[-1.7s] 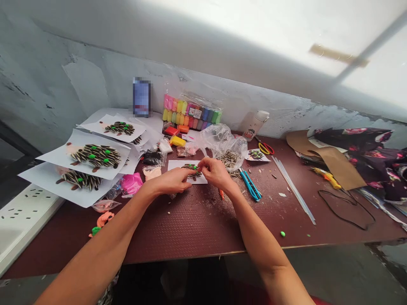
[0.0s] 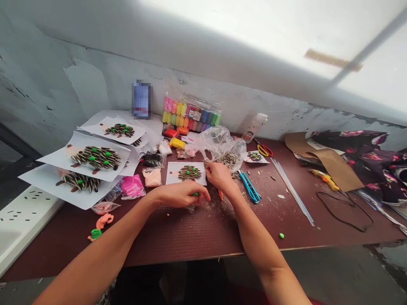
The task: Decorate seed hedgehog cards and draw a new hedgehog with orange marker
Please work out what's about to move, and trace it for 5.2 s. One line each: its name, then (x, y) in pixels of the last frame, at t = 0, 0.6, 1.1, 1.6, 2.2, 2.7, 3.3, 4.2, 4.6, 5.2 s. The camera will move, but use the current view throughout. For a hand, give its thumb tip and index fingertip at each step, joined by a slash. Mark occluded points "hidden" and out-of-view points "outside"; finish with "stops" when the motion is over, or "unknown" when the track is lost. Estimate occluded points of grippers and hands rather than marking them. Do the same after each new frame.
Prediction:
left hand: (194, 200)/(209, 204) (197, 201)/(202, 200) (199, 179)/(199, 182) (165, 157)/(169, 155) (163, 163)/(167, 159) (165, 163)/(169, 161) (166, 164)/(169, 161) (168, 162)/(170, 163) (168, 167)/(171, 164) (170, 162)/(172, 163)
right hand: (208, 169)/(206, 171) (208, 169)/(207, 171) (204, 169)/(205, 169) (206, 169)/(205, 170) (203, 167)/(204, 168) stops

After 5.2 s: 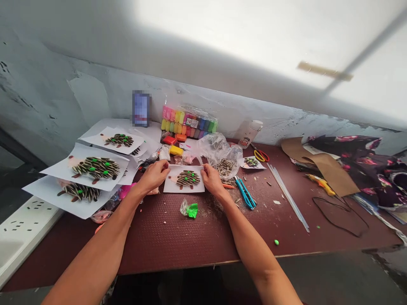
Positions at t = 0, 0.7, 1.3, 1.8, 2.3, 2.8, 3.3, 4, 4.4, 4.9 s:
seed hedgehog card: (184, 179) (185, 174) (185, 172) (182, 172) (181, 171) (180, 169) (178, 164) (150, 161) (142, 140) (121, 135)
left hand: (167, 169)/(169, 170) (170, 163)/(173, 163) (179, 161)/(177, 161) (174, 160)/(179, 160) (174, 159)/(176, 160) (172, 158)/(175, 160) (167, 152)/(166, 154) (114, 145)/(129, 147) (176, 190)/(173, 195) (179, 191)/(179, 193)
right hand: (203, 171)/(199, 172) (203, 168)/(200, 170) (202, 166)/(200, 167) (198, 165)/(196, 169) (197, 168)/(192, 168) (193, 166)/(191, 168) (191, 162)/(193, 166) (169, 163)/(170, 165) (159, 146)/(160, 144) (143, 142)/(144, 139)

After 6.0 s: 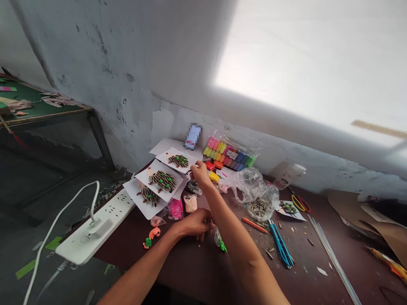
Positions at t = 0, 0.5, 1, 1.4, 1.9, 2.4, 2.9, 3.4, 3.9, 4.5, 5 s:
green clay in plastic wrapper: (220, 242) (220, 242) (220, 242) (220, 242) (220, 242) (220, 242) (220, 242) (219, 232) (213, 214) (210, 199) (207, 187)
left hand: (213, 228)/(214, 230) (213, 229)/(215, 230) (213, 228)/(216, 229) (212, 229)/(212, 231) (212, 229)/(213, 231) (215, 228)/(215, 228) (215, 228)/(216, 225) (213, 236)/(216, 228) (207, 215)/(213, 213) (215, 204)/(219, 195) (218, 204)/(219, 194)
right hand: (191, 168)/(191, 165) (190, 169)/(190, 166) (190, 169)/(192, 167) (187, 166)/(190, 166) (185, 170)/(187, 169) (191, 170)/(189, 167) (219, 199)/(215, 198) (220, 204)/(216, 201) (220, 204)/(215, 202) (223, 203)/(218, 199) (238, 193)/(239, 185)

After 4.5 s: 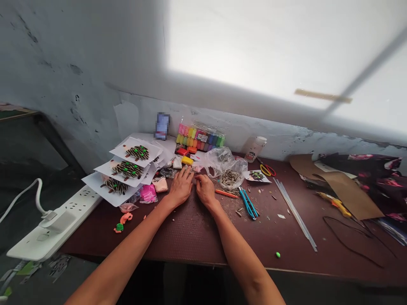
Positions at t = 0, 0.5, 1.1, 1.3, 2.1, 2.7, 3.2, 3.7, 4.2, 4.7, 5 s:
green clay in plastic wrapper: (182, 177) (179, 168) stops
blank white paper card: (201, 159) (201, 159) (201, 159) (200, 157) (199, 160) (199, 160) (198, 160) (196, 165) (193, 171) (195, 180) (195, 182)
left hand: (190, 183)/(194, 174) (194, 182)/(195, 174) (195, 182)/(195, 174) (195, 182)/(194, 171) (194, 181)/(193, 173) (195, 181)/(193, 173) (195, 181)/(193, 172) (194, 181)/(193, 172) (192, 168)/(192, 174) (192, 174)/(194, 172) (192, 179)/(191, 176)
right hand: (198, 180)/(193, 178) (212, 169)/(213, 162) (200, 161)/(198, 161) (197, 164)/(195, 167) (203, 165)/(202, 167) (202, 168)/(203, 168) (200, 164)/(200, 165) unknown

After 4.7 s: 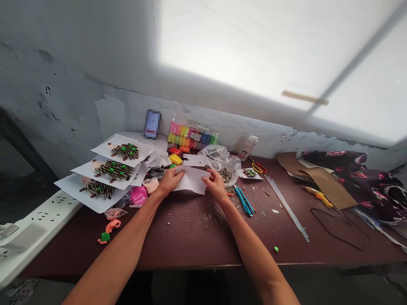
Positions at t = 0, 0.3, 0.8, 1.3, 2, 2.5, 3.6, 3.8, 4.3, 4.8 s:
blank white paper card: (191, 180) (191, 181) (192, 187) (191, 191) (188, 193) stops
yellow clay packet: (176, 159) (176, 159) (176, 159) (176, 159) (174, 157) hidden (188, 160) stops
left hand: (188, 172)/(189, 171) (188, 178)/(186, 176) (182, 181)/(180, 184) (181, 183)/(183, 176) (180, 178)/(181, 179) stops
right hand: (203, 175)/(203, 171) (205, 176)/(205, 180) (204, 180)/(203, 183) (201, 179)/(198, 178) (174, 159)/(170, 158) (172, 157)/(169, 157) (171, 157)/(169, 157) (171, 155)/(167, 154) stops

